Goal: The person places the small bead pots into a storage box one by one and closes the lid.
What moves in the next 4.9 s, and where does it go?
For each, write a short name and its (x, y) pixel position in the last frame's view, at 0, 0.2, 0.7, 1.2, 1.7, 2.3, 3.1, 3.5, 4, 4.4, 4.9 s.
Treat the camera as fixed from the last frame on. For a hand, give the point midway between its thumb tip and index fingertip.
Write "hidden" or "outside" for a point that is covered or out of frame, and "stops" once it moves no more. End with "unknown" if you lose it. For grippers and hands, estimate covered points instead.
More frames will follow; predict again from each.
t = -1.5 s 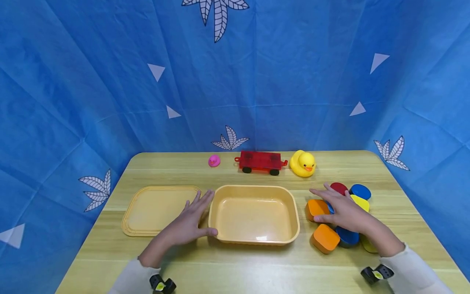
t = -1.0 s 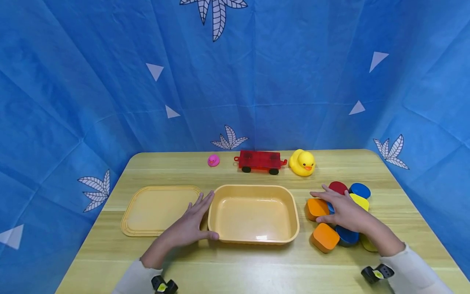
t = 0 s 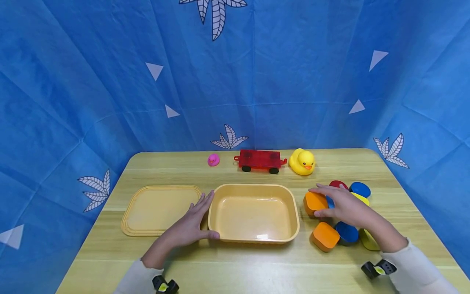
orange square bead pot: (316, 203) (313, 199) (299, 189) (275, 191) (251, 195) (231, 201) (226, 203) stops
right hand: (311, 201) (309, 197) (295, 188) (272, 191) (248, 195) (229, 200) (225, 202) (229, 200) (240, 199) (254, 202) (276, 205)

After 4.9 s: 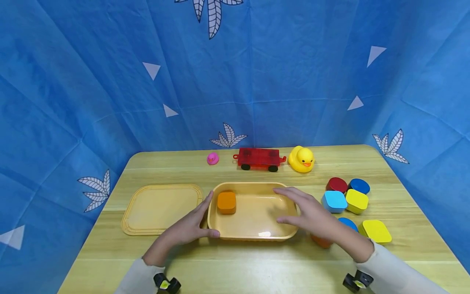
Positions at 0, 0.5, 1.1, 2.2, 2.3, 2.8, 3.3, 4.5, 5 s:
orange square bead pot: (321, 241) (321, 241) (321, 241) (326, 231) (325, 229) (319, 210) (294, 202) (253, 201) (247, 203)
right hand: (275, 203) (302, 209) (321, 225) (320, 226) (319, 224) (313, 207) (291, 198) (253, 198) (247, 200)

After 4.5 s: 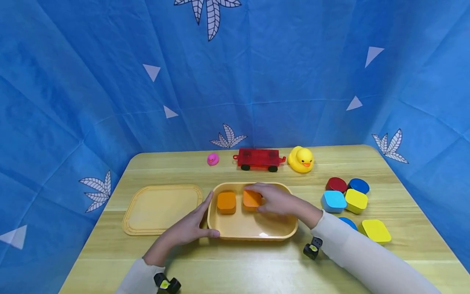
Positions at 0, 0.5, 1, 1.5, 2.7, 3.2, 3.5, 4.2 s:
right hand: (252, 198) (247, 200) (247, 199) (260, 197) (314, 202) (336, 212) (340, 221) (339, 228)

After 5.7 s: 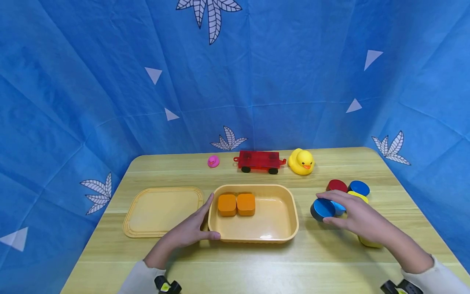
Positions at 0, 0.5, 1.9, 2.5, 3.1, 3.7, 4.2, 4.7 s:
blue round bead pot: (323, 210) (305, 199) (267, 201) (265, 202) stops
right hand: (319, 207) (302, 197) (266, 199) (262, 201) (262, 202) (267, 198) (277, 196) (298, 193)

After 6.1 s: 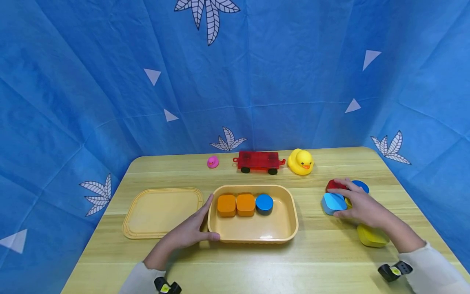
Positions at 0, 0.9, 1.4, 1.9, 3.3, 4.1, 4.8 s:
light blue square bead pot: (334, 203) (333, 202) (328, 199) (318, 196) (282, 198) (279, 204) (279, 205)
right hand: (329, 202) (328, 201) (322, 196) (314, 194) (278, 198) (275, 203) (275, 203)

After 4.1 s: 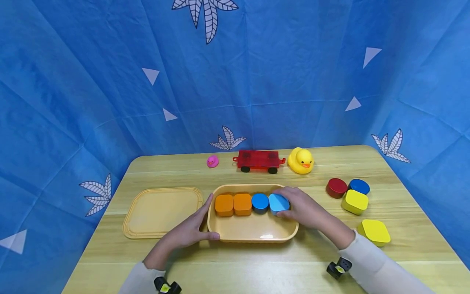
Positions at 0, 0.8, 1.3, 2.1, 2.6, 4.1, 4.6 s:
right hand: (275, 202) (275, 203) (275, 203) (285, 196) (301, 190) (333, 186) (332, 185)

